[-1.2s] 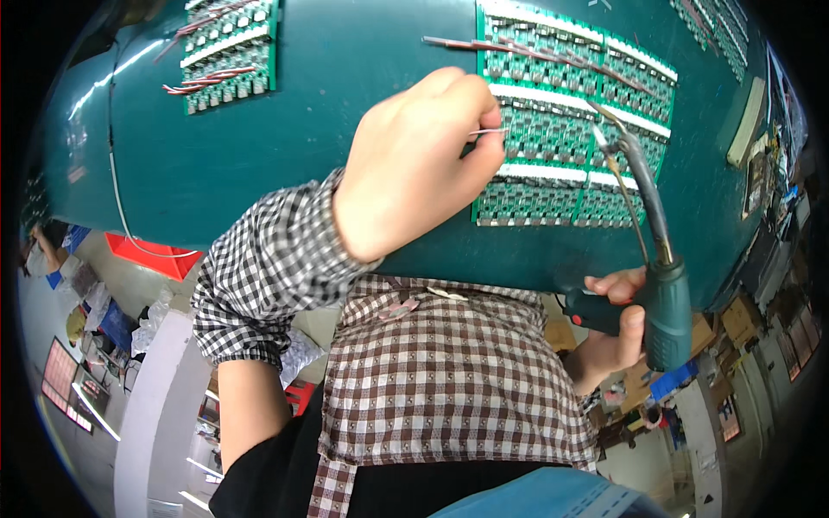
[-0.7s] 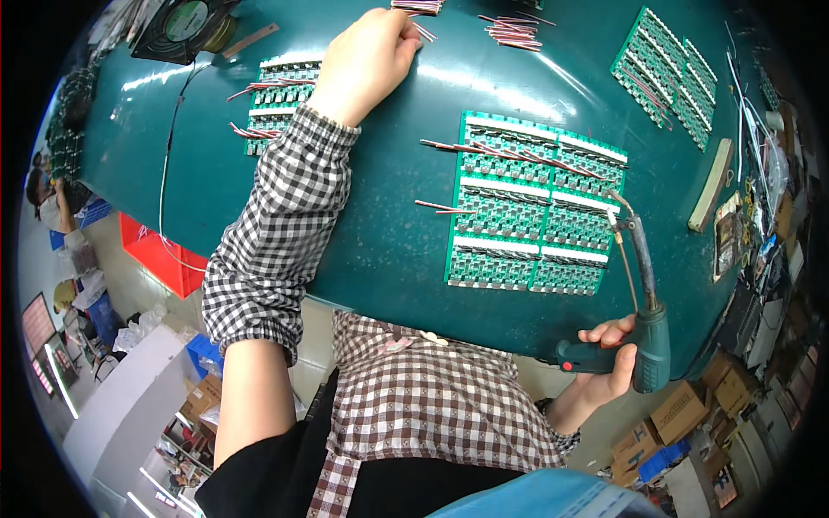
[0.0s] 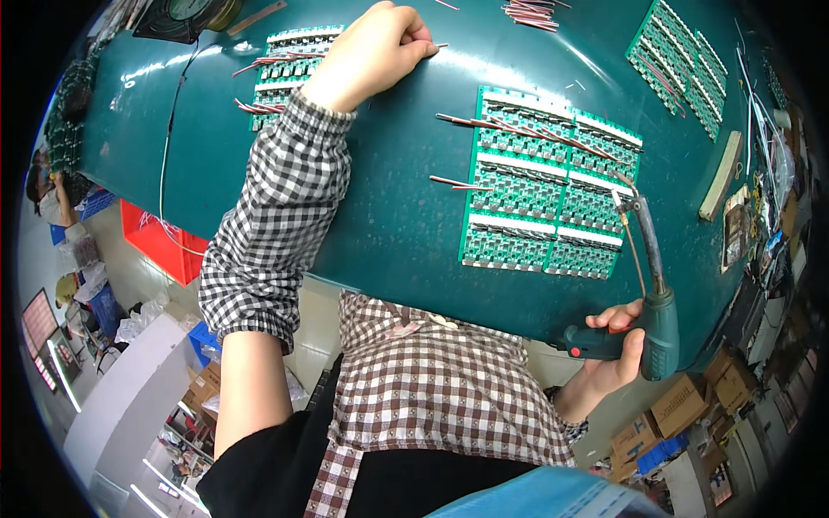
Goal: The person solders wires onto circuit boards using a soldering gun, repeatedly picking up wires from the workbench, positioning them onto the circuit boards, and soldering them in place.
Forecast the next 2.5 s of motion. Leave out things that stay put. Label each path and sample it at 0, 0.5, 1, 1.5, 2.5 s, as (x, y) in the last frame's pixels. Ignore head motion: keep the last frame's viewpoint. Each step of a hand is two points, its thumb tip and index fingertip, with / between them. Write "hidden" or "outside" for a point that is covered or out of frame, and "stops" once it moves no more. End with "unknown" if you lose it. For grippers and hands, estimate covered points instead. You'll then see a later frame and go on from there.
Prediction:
green soldering gun: (658, 306) (658, 313) (636, 315) (613, 324) (595, 322)
short thin insulated wire: (438, 47) (491, 169) hidden hidden (509, 189)
left hand: (428, 45)/(414, 41) (485, 171)/(482, 162) (490, 185)/(489, 181) unknown
right hand: (638, 334)/(634, 302) (636, 345)/(630, 307) (611, 343)/(612, 309) (585, 350)/(586, 325) (551, 351)/(566, 328)

